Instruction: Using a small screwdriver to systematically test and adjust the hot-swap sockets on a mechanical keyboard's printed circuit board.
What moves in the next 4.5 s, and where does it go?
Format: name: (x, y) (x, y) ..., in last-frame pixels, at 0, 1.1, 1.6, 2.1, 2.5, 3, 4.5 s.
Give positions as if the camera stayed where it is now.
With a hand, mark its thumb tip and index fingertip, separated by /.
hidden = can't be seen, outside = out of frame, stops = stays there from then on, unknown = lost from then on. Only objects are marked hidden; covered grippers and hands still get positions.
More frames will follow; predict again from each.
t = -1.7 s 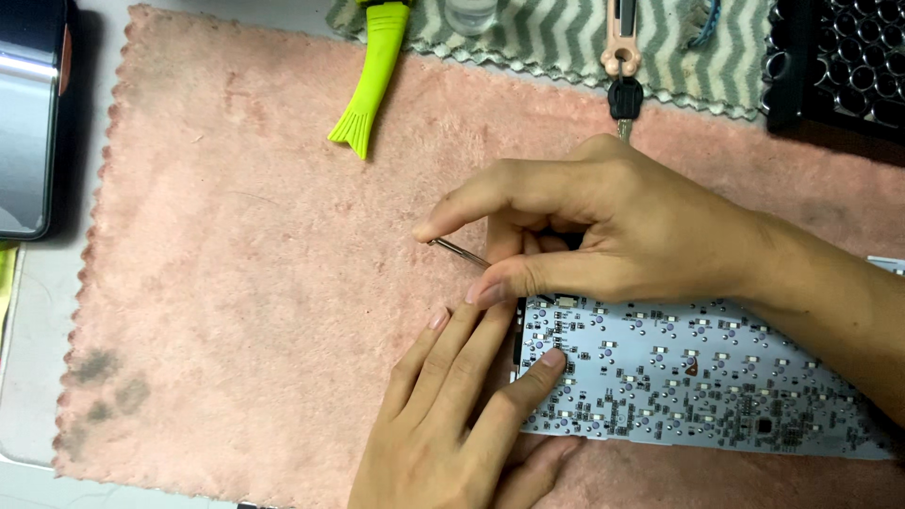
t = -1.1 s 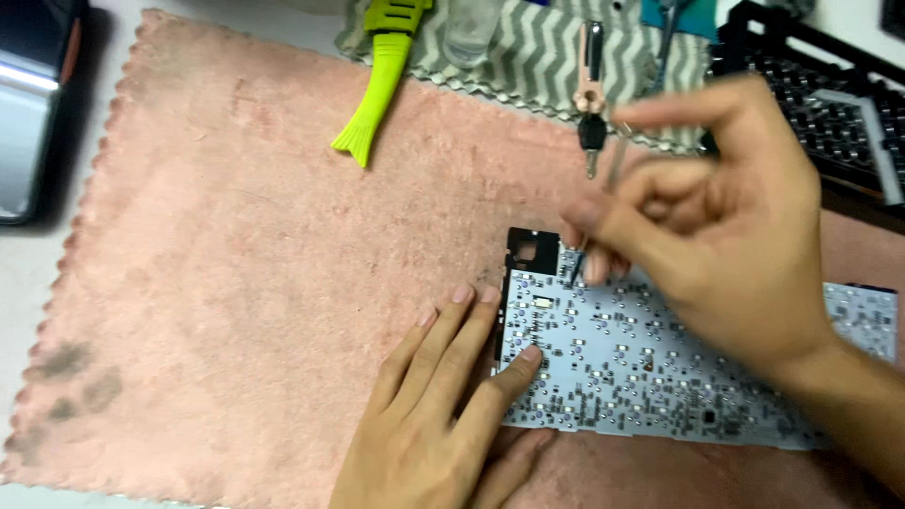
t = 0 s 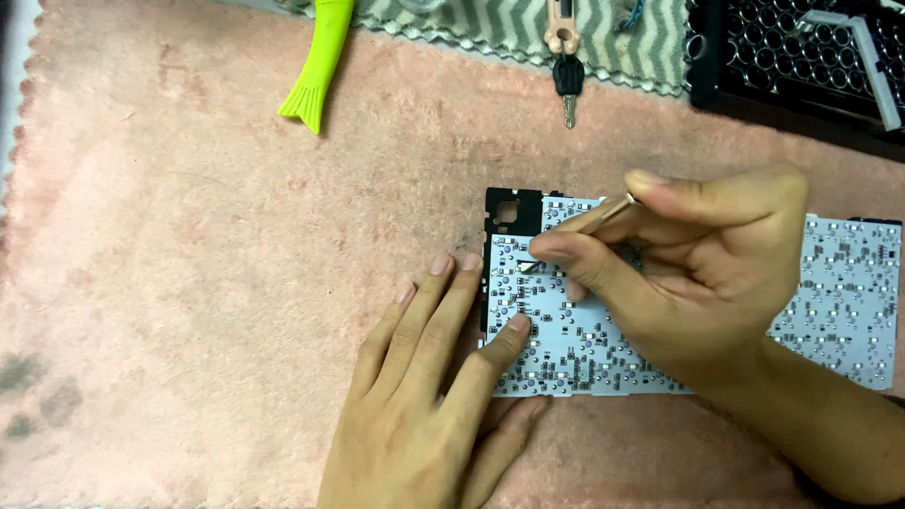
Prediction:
small silver precision screwdriver: (585, 228) (597, 227) (620, 210) (542, 151) (527, 163) (532, 175) (523, 216)
left hand: (544, 396)/(523, 323) (546, 396)/(528, 321) (545, 394)/(524, 317) (544, 390)/(518, 321) (539, 387)/(521, 320) (549, 378)/(527, 312) (550, 377)/(524, 314)
right hand: (553, 250)/(625, 167) (565, 239)/(646, 161) (586, 216)/(681, 143) (533, 185)/(542, 61) (511, 187)/(536, 85) (517, 199)/(547, 92) (503, 237)/(495, 179)

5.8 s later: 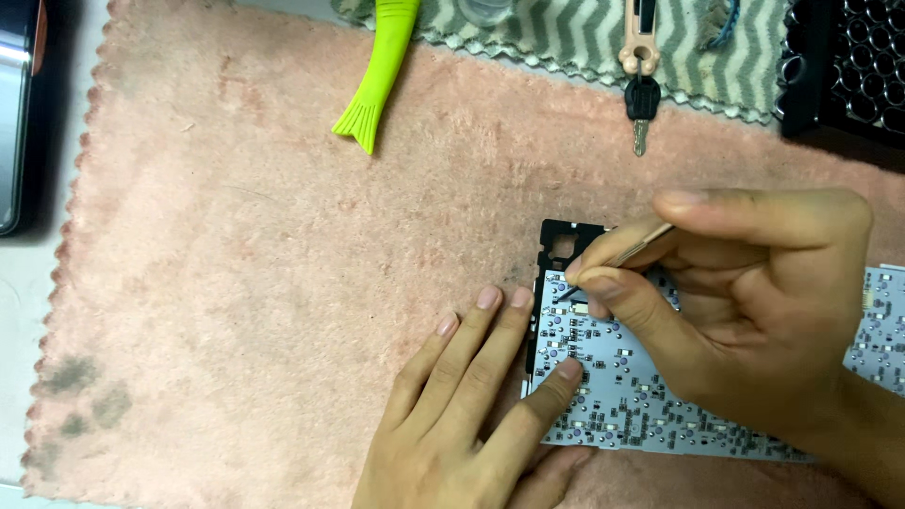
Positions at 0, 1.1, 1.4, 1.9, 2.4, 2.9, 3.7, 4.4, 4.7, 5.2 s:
small silver precision screwdriver: (617, 260) (607, 284) (598, 300) (625, 272) (621, 278) (601, 293) (676, 244) (660, 261) (661, 264) (667, 259)
left hand: (597, 448)/(577, 370) (600, 453)/(571, 373) (592, 450)/(575, 372) (597, 449)/(576, 374) (596, 451)/(579, 375) (598, 452)/(578, 372) outside/(564, 455) (598, 457)/(561, 419) (602, 457)/(581, 384) (599, 449)/(580, 385)
right hand: (599, 276)/(666, 186) (582, 301)/(624, 212) (567, 307)/(573, 275) (610, 280)/(681, 194) (598, 290)/(657, 203) (572, 303)/(577, 305) (647, 262)/(745, 171) (632, 279)/(740, 215) (629, 279)/(748, 223) (638, 270)/(745, 208)

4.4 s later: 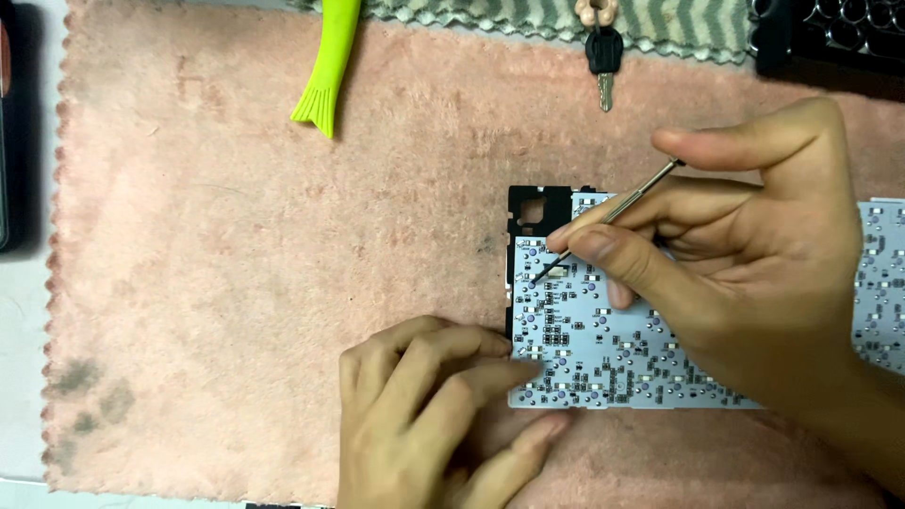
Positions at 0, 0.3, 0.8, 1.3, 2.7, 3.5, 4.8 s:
small silver precision screwdriver: (609, 218) (611, 220) (618, 215) (624, 214) (640, 197) (699, 146) (606, 215)
left hand: (558, 416)/(522, 382) (567, 416)/(542, 348) (566, 410)/(543, 349) (565, 409)/(542, 350) (569, 407)/(542, 352) stops
right hand: (586, 239)/(680, 161) (585, 239)/(688, 168) (593, 229)/(686, 153) (598, 217)/(704, 151) (612, 210)/(701, 127) (677, 149)/(757, 63) (573, 234)/(660, 135)

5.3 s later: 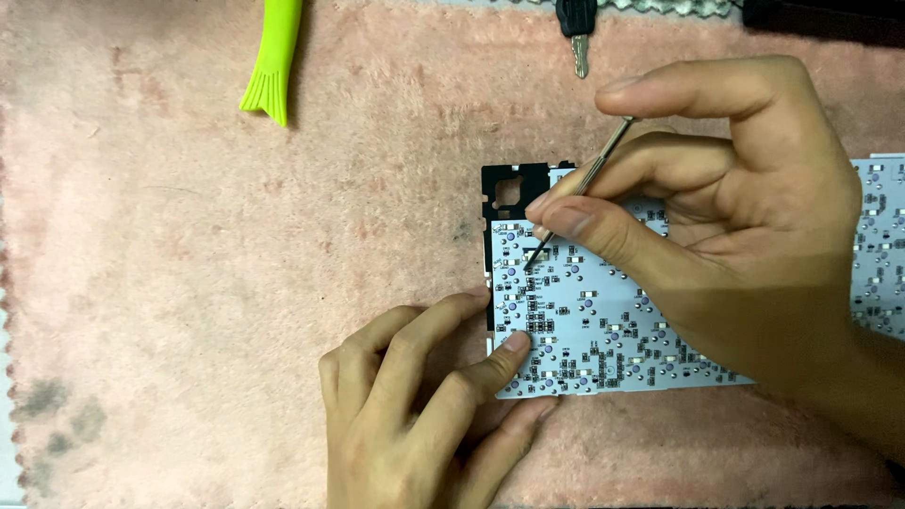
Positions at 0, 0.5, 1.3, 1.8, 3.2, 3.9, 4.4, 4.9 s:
small silver precision screwdriver: (580, 191) (666, 197) (631, 268) (627, 279) (624, 265) (634, 271) (633, 274) (627, 275)
left hand: (557, 397)/(521, 345) (551, 399)/(518, 353) (544, 396)/(509, 354) (545, 396)/(508, 353) (539, 394)/(510, 348) (536, 391)/(508, 343) (538, 393)/(510, 344) (539, 398)/(514, 344)
right hand: (543, 212)/(633, 99) (616, 200)/(607, 212) (647, 239)/(631, 266) (640, 248)/(621, 266) (631, 249)/(654, 269) (645, 256)/(703, 244) (641, 260)/(704, 249) (629, 275)/(694, 245)

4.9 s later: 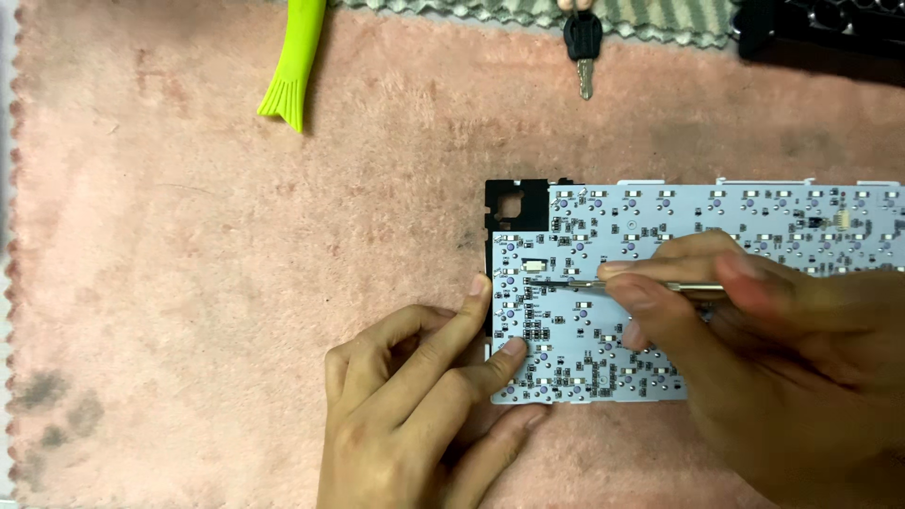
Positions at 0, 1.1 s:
small silver precision screwdriver: (629, 286) (468, 243)
right hand: (630, 287)/(695, 258) (448, 249)/(392, 173)

